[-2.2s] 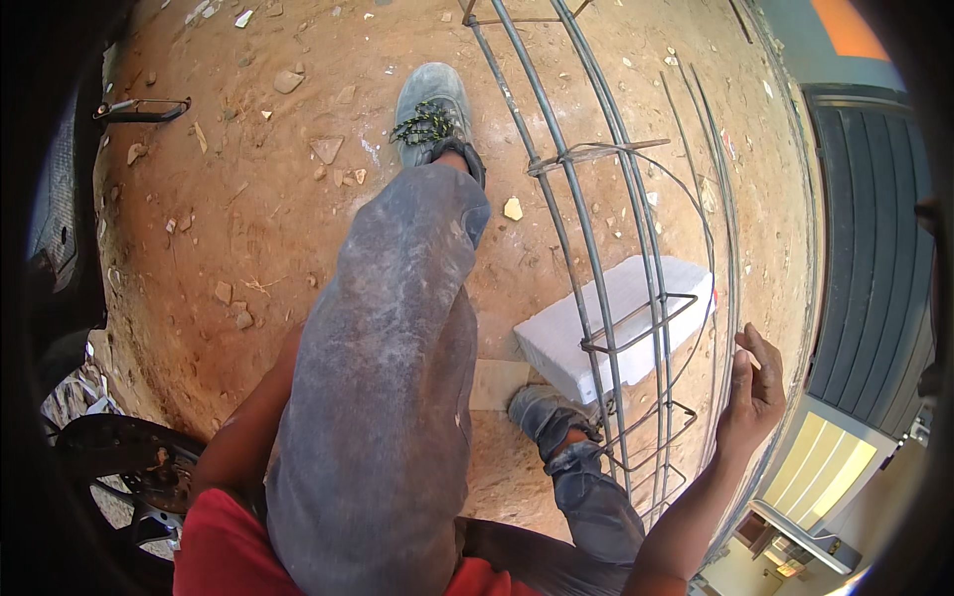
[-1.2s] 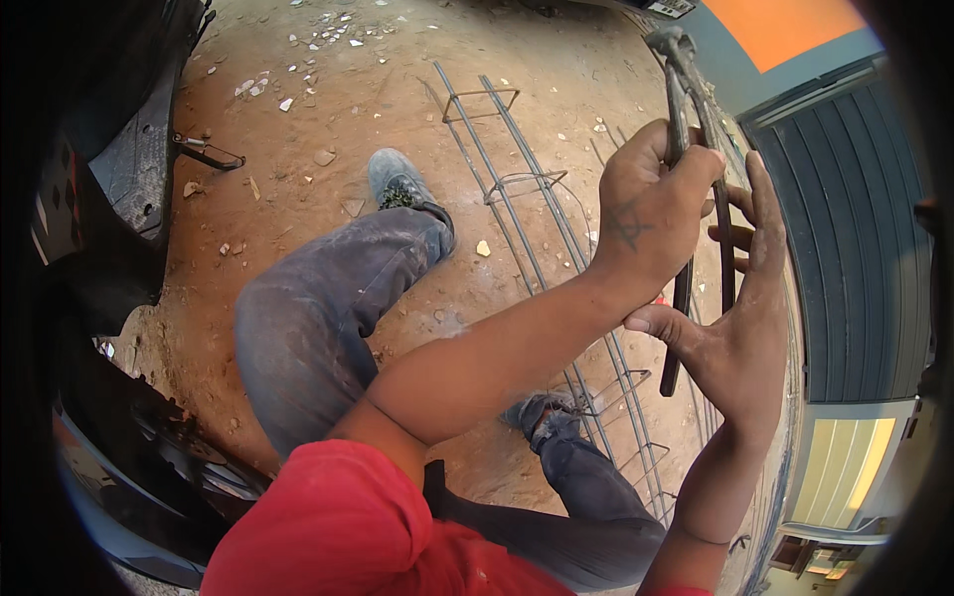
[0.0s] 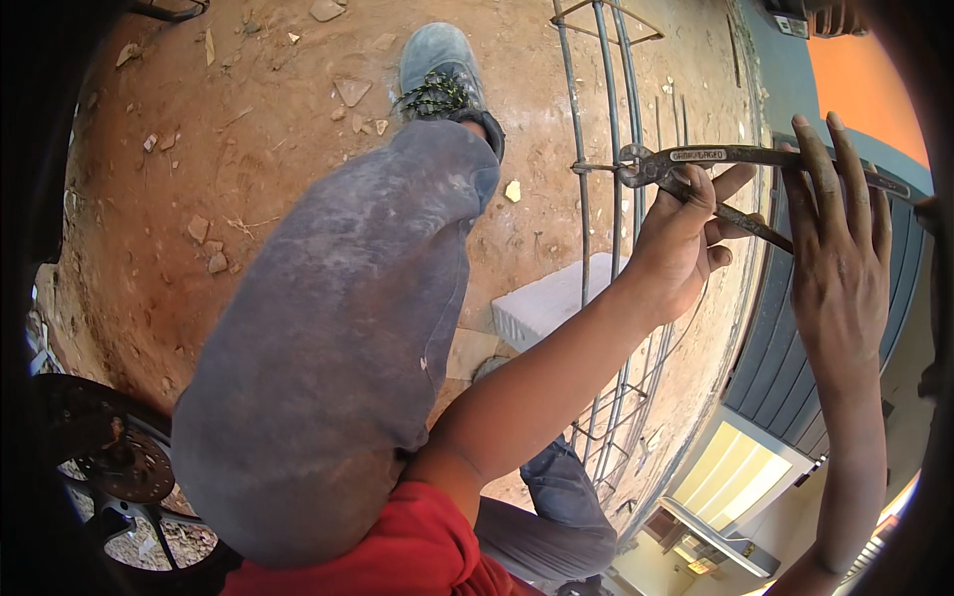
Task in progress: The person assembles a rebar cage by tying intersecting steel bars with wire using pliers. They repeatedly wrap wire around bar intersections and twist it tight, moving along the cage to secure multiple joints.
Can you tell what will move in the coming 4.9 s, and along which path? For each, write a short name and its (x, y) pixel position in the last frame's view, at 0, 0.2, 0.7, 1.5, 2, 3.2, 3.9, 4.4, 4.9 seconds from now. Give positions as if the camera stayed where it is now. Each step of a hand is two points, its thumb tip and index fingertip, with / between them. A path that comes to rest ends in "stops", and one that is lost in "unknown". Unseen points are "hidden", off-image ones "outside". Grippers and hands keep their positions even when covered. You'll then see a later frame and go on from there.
long-handled steel pliers: (723, 182) (717, 168) (724, 165) (719, 160) (717, 169) (698, 242) (687, 257) (655, 270) (689, 258)
thin tie wire: (698, 310) (698, 310) (698, 310) (698, 310) hidden hidden hidden hidden (668, 428)
left hand: (721, 232)/(720, 227) (726, 221)/(724, 219) (732, 214)/(728, 214) (736, 210)/(729, 214) (729, 224)/(723, 228) (701, 235)/(692, 245) (704, 221)/(693, 234) (672, 217)/(662, 234) (736, 191)/(729, 217)
right hand: (816, 217)/(794, 157) (815, 185)/(777, 120) (819, 180)/(809, 153) (821, 157)/(795, 102) (836, 188)/(802, 152) (750, 337)/(754, 311) (709, 351)/(720, 325) (646, 362)/(665, 345) (702, 380)/(718, 328)

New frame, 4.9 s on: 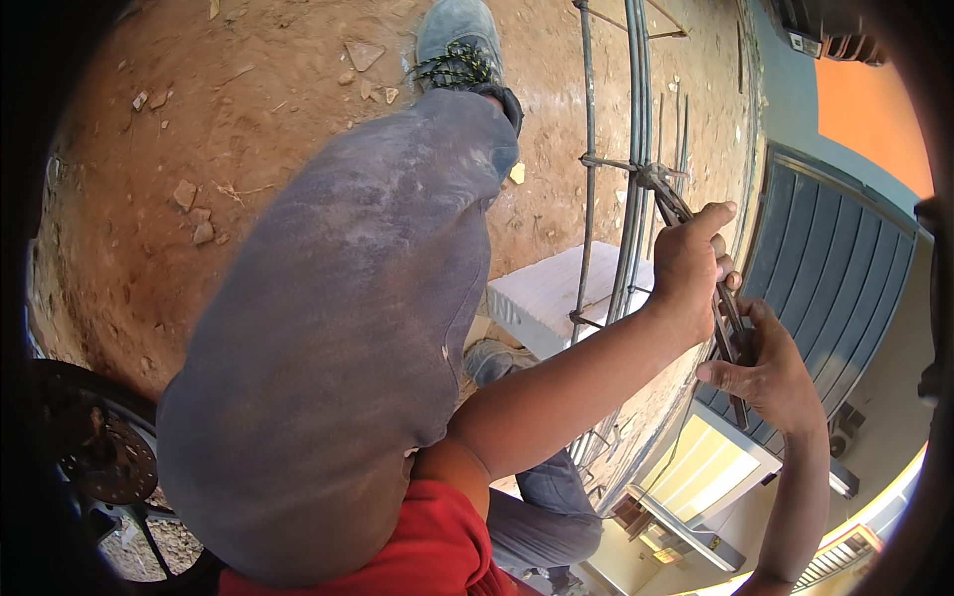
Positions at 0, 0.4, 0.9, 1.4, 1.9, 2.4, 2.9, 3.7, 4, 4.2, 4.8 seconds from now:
long-handled steel pliers: (701, 261) (722, 235) (694, 284) (621, 303) (574, 252) (499, 142) (461, 133) (501, 189) (523, 197) (528, 215) (528, 241)
thin tie wire: (683, 425) (690, 428) (700, 433) (565, 459) (406, 465) (295, 365) (267, 328) (348, 387) (346, 392) (337, 411) hidden
left hand: (753, 203)/(741, 226) (738, 200)/(732, 230) (724, 234)/(699, 256) (664, 241)/(623, 245) (618, 233)/(585, 198) (521, 209)/(531, 154) (508, 178)/(518, 140) (552, 210)/(530, 163) (588, 208)/(545, 174) (592, 209)/(548, 180) (596, 235)/(562, 216)
right hand: (704, 378)/(719, 329) (758, 345)/(787, 298) (691, 398)/(685, 372) (593, 375)/(582, 376) (603, 312)/(543, 303) (338, 141)/(390, 156) (336, 132)/(361, 137) (401, 228)/(446, 211) (469, 272)/(456, 226) (490, 281)/(468, 231) (463, 275)/(473, 260)

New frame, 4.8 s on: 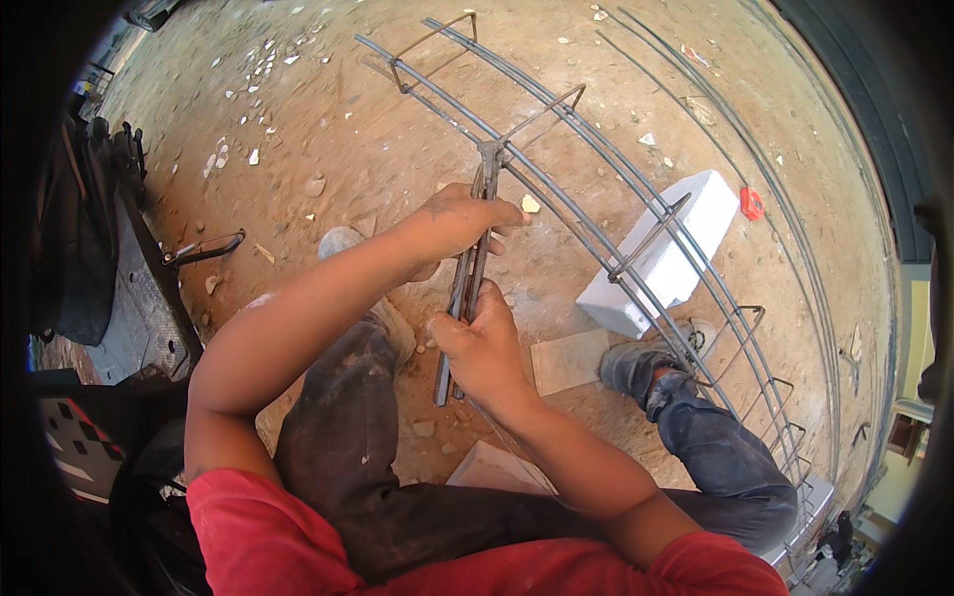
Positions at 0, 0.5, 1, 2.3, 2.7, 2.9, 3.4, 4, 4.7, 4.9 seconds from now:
long-handled steel pliers: (471, 265) (454, 229) (439, 239) (447, 243) (461, 249) (455, 250) (458, 253) (451, 243) (449, 243) (444, 244)
thin tie wire: hidden hidden (364, 412) hidden hidden hidden hidden hidden (367, 414) (390, 360)
left hand: (523, 218)/(497, 227) (472, 227)/(460, 215) (485, 230)/(442, 202) (483, 167)/(461, 206) (489, 168)/(470, 214) (488, 168)/(468, 214) (493, 165)/(474, 213) (521, 216)/(487, 233) (507, 201)/(466, 221) (501, 219)/(462, 237)
right hand: (432, 315)/(450, 302) (402, 276)/(411, 273) (404, 256)/(384, 278) (453, 251)/(423, 307) (470, 251)/(456, 317) (456, 251)/(445, 315) (470, 244)/(470, 312) (440, 242)/(435, 299) (462, 245)/(443, 308) (437, 271)/(401, 297)

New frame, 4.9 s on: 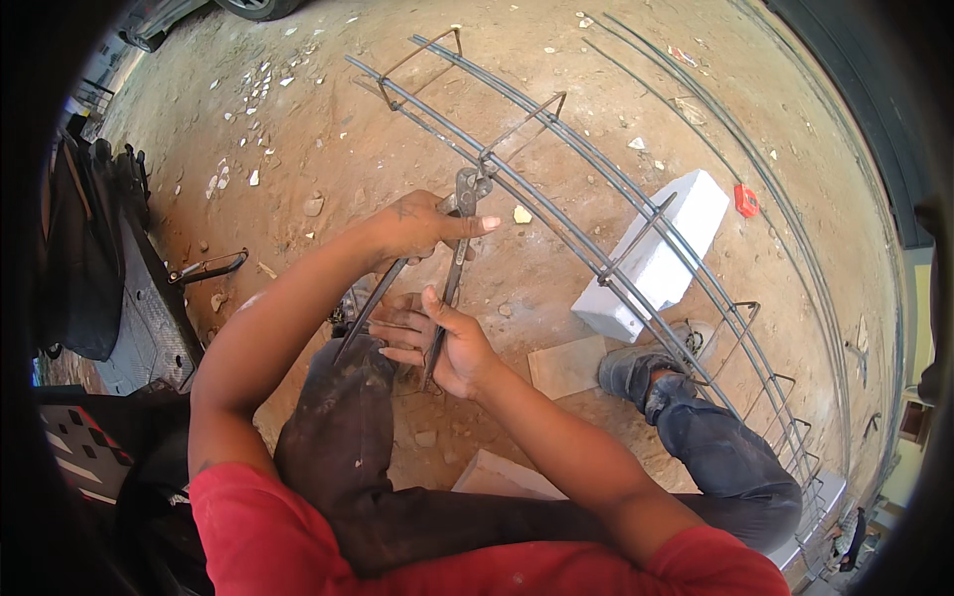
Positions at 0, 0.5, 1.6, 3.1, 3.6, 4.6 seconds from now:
long-handled steel pliers: (435, 256) (323, 399) (794, 187) (436, 268) (437, 265) (537, 196)
thin tie wire: (386, 369) (441, 249) (441, 249) hidden hidden hidden
left hand: (489, 229)/(454, 248) (591, 430)/(423, 301) (733, 8)/(688, 29) (471, 253)/(443, 232) (471, 242)/(439, 246) (540, 161)/(542, 182)
right hand: (429, 282)/(396, 309) (624, 485)/(682, 334) (800, 195)/(782, 204) (376, 289)/(396, 288) (399, 296)/(393, 297) (574, 199)/(530, 226)

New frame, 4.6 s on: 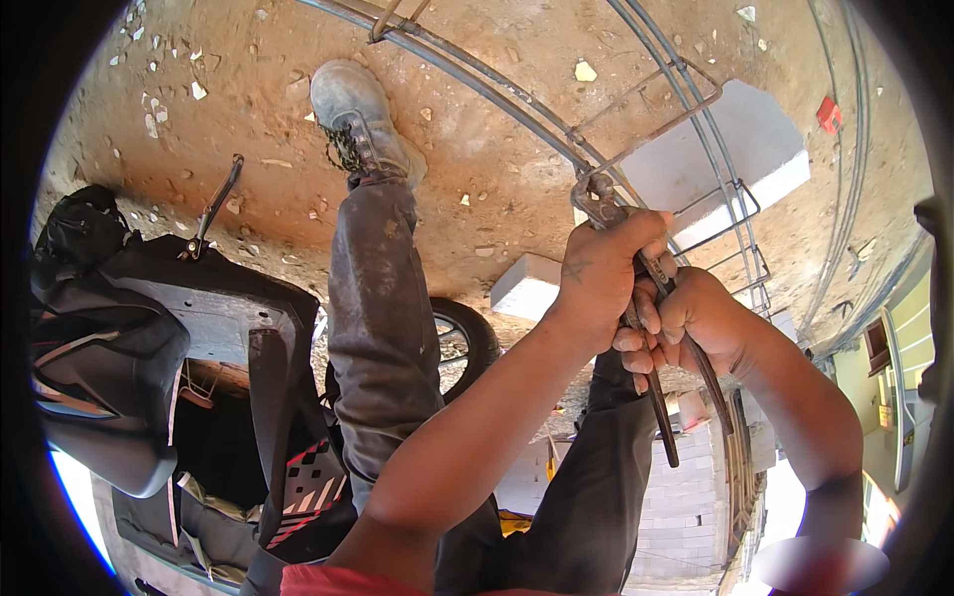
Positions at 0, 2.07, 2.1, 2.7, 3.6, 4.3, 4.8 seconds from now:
long-handled steel pliers: (644, 291) (521, 246) (522, 246) (521, 250) (583, 263) (591, 268) (558, 287)
left hand: (661, 214)/(654, 248) (541, 241)/(522, 201) (536, 240)/(523, 198) (542, 250)/(513, 203) (608, 240)/(595, 249) (625, 270)/(569, 250) (607, 250)/(572, 268)
right hand: (665, 344)/(629, 305) (457, 277)/(470, 259) (455, 272)/(468, 254) (460, 300)/(461, 268) (583, 335)/(608, 302) (588, 354)/(581, 337) (558, 400)/(513, 369)

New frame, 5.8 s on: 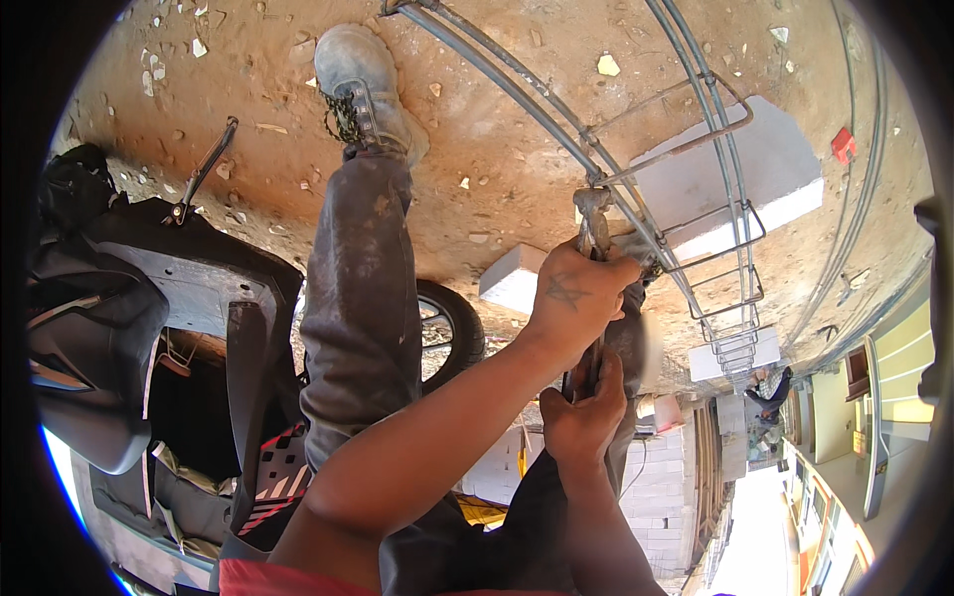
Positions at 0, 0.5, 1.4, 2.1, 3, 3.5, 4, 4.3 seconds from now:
long-handled steel pliers: (590, 291) (645, 311) (638, 298) (587, 318) (590, 315) (586, 311) (584, 316) (606, 356)
left hand: (635, 271)/(620, 282) (693, 282)/(679, 284) (663, 277)/(641, 280) (652, 272)/(641, 293) (649, 278)/(613, 286) (642, 275)/(591, 261) (638, 280)/(582, 284) (649, 350)/(609, 315)
right hand: (554, 385)/(586, 351) (630, 447)/(664, 383) (609, 402)/(630, 380) (566, 440)/(542, 412) (540, 423)/(540, 403) (506, 423)/(531, 388) (558, 420)/(525, 398) (524, 430)/(558, 383)

